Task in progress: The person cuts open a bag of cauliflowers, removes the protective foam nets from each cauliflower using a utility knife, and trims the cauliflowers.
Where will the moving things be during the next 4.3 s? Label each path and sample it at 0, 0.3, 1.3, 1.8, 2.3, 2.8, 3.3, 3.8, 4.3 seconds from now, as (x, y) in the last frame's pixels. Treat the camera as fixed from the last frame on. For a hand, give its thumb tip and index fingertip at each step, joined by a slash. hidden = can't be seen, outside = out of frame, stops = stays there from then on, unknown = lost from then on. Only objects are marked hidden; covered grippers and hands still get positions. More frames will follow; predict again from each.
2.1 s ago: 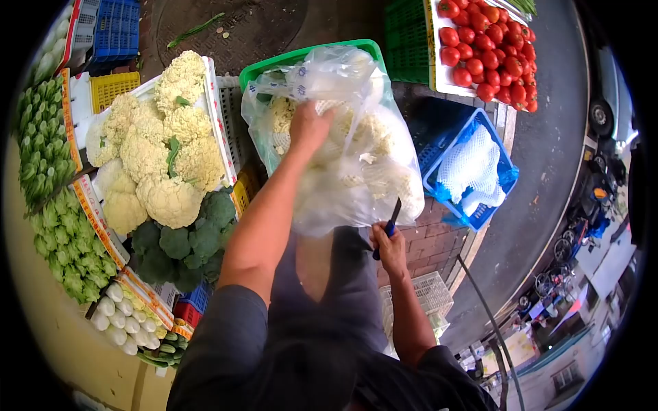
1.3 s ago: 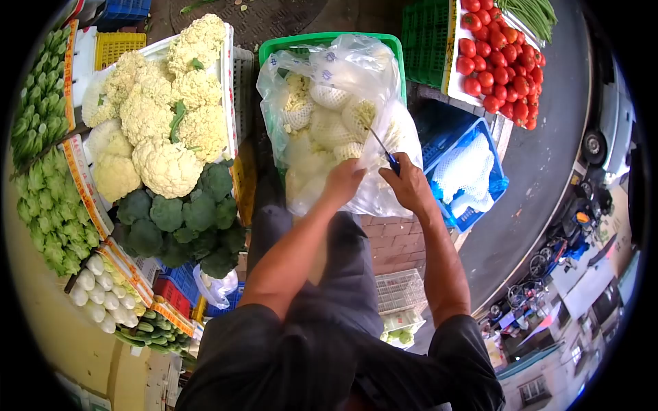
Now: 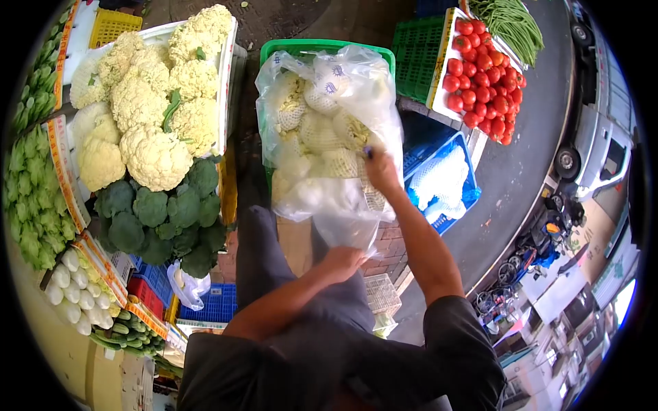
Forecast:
blue-handled knife: (367, 152) (434, 125) (407, 170) (415, 173) (359, 146) (342, 152) (391, 88) (380, 92) hidden
large clear plastic bag: (331, 139) (339, 135) (352, 129) (346, 127) stops
large cauliflower in foam net: (360, 129) (360, 129) (369, 140) (380, 144) (309, 143) (307, 146) (309, 144) (320, 143) (320, 143)
left hand: (366, 260)/(358, 261) (359, 257)/(358, 249) (361, 108)/(346, 103) (385, 137)/(357, 123) (293, 178)/(278, 160) (282, 173)/(272, 164) (309, 119)/(297, 104) (368, 81)/(365, 68) (372, 88)/(361, 72)
right hand: (370, 157)/(372, 153) (424, 133)/(428, 132) (400, 139)/(398, 149) (412, 143)/(408, 152) (347, 153)/(356, 137) (333, 156)/(339, 141) (383, 94)/(394, 85) (372, 97)/(379, 94) (372, 92)/(379, 85)

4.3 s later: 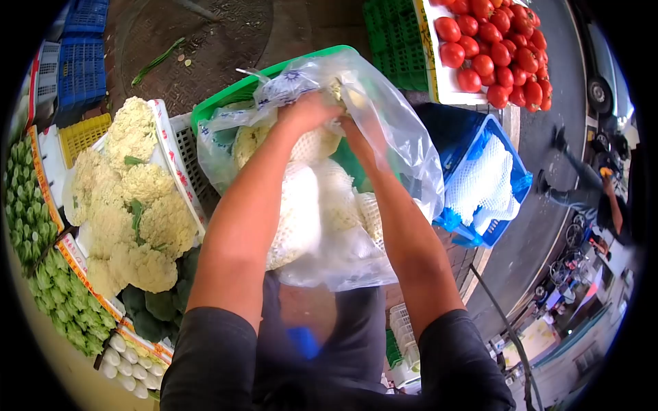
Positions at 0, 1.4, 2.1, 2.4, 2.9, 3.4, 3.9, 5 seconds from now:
blue-handled knife: hidden (413, 325) (408, 383) (402, 387) (395, 379) (477, 351) (484, 352) (504, 314)
small cauliflower: (327, 105) (368, 315) (372, 356) (380, 363) (381, 354) (485, 322) (482, 337) (500, 316)
white foam net: (327, 109) (322, 290) (332, 312) (347, 316) (347, 300) (340, 243) (497, 206) (487, 191)
left hand: (339, 110)/(321, 92) (308, 320)/(295, 300) (334, 328)/(326, 298) (363, 341)/(360, 318) (354, 325)/(353, 306) (339, 299)/(343, 274) (538, 292)/(529, 255) (506, 320)/(511, 283)
right hand: (343, 115)/(351, 99) (396, 332)/(395, 306) (407, 389)/(419, 372) (399, 393)/(408, 378) (388, 385)/(403, 368) (493, 337)/(488, 336) (484, 347)/(481, 346) (502, 321)/(507, 317)

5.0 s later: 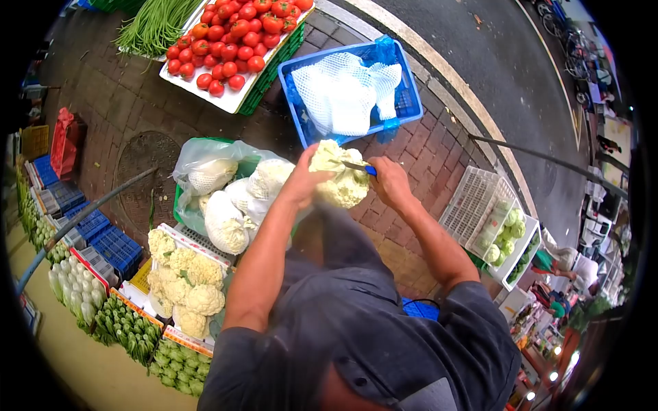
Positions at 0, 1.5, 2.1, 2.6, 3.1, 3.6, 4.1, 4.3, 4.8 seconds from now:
blue-handled knife: (360, 167) (403, 157) (312, 181) (153, 277) (145, 269) (138, 267) (151, 260) (150, 262) (156, 257)
small cauliflower: (339, 175) (349, 165) (235, 224) (162, 285) (157, 278) (145, 276) (152, 267) stops
left hand: (333, 174)/(321, 148) (340, 169)/(336, 160) (226, 241)/(225, 235) (158, 303)/(160, 291) (152, 295)/(164, 290) (140, 285)/(148, 287) (147, 273)/(151, 276) (148, 271)/(152, 274) (149, 268)/(150, 275)
right hand: (371, 173)/(371, 165) (403, 163)/(405, 162) (306, 192)/(306, 186) (160, 289)/(147, 273) (147, 278)/(154, 271) (136, 275)/(140, 266) (146, 266)/(152, 261) (150, 269)/(155, 263) (156, 264)/(160, 259)

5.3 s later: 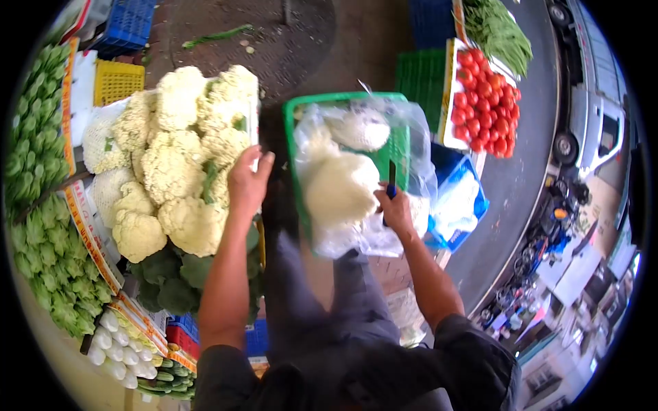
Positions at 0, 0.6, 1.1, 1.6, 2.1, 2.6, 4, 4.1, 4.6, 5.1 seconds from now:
blue-handled knife: (391, 187) (384, 205) (382, 208) (484, 270) (512, 302) (473, 351) (475, 313) (479, 304) (465, 280) (467, 270)
large cauliflower in foam net: (341, 189) (343, 190) (341, 192) (381, 249) (440, 275) (455, 284) (446, 272) (446, 272) (450, 269) (449, 264)
left hand: (269, 157)/(257, 149) (349, 186)/(328, 173) (336, 182)/(327, 174) (391, 250)/(409, 235) (476, 305)/(483, 278) (473, 313)/(477, 296) (469, 298)/(477, 275) (470, 298)/(479, 275) (477, 289)/(484, 268) (477, 282)/(481, 266)
right hand: (377, 193)/(378, 188) (379, 194)/(373, 200) (372, 200)/(373, 209) (457, 291)/(458, 277) (499, 317)/(502, 301) (474, 351)/(482, 339) (473, 317)/(475, 306) (477, 311)/(476, 302) (467, 282)/(468, 280) (471, 273)/(469, 271)

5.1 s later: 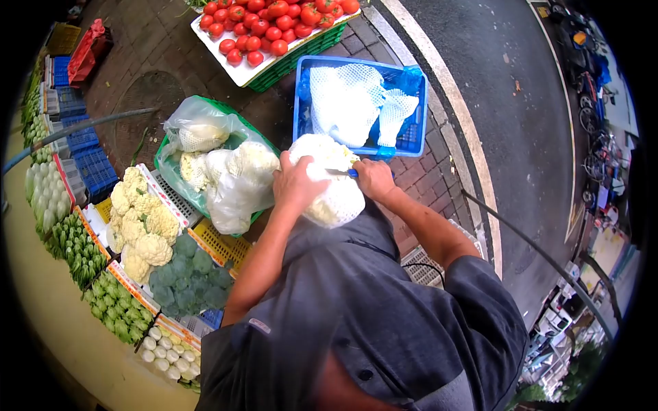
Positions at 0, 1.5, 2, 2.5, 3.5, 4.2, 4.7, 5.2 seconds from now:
blue-handled knife: (344, 173) (356, 159) (392, 155) (363, 160) (120, 217) (117, 241) (115, 233) (203, 185)
large cauliflower in foam net: (325, 179) (333, 169) (333, 169) (323, 180) (127, 216) (119, 249) (111, 256) (113, 254)
left hand: (325, 183)/(310, 160) (334, 163)/(321, 142) (330, 160)/(316, 142) (305, 167)/(292, 158) (104, 267)/(112, 257) (109, 276)/(118, 276) (109, 274)/(112, 281) (181, 210)/(183, 208)
right hand: (357, 173)/(358, 171) (362, 163)/(366, 159) (388, 158)/(391, 155) (354, 159)/(349, 160) (108, 211)/(111, 210) (109, 242)/(114, 242) (114, 239)/(117, 237) (198, 196)/(205, 190)

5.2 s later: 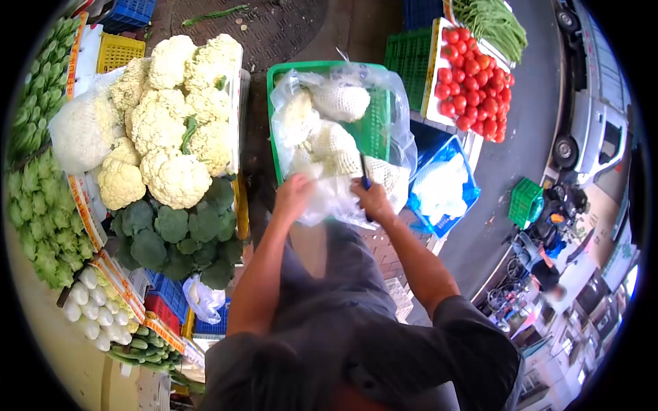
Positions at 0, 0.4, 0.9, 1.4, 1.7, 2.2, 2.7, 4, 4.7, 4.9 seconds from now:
blue-handled knife: (365, 183) (369, 194) (365, 207) (373, 148) (366, 106) (364, 116) (346, 131) (365, 133) (391, 143) (388, 148)
cauliflower in foam net: (335, 147) (335, 147) (335, 147) (335, 147) (335, 147) (335, 147) (334, 149) (338, 134) (347, 121) (345, 119)
left hand: (310, 183)/(302, 175) (339, 199)/(331, 184) (346, 207)/(343, 190) (343, 166)/(337, 158) (332, 114)/(323, 108) (315, 120)/(310, 115) (332, 142)/(312, 141) (344, 143)/(333, 139) (363, 140)/(354, 135) (365, 133)/(358, 128)
right hand: (352, 189)/(353, 184) (366, 197)/(371, 187) (364, 210)/(366, 203) (364, 152)/(366, 153) (357, 107)/(364, 106) (355, 121)/(358, 127) (334, 133)/(342, 137) (355, 140)/(361, 135) (376, 144)/(378, 133) (376, 146)/(378, 137)

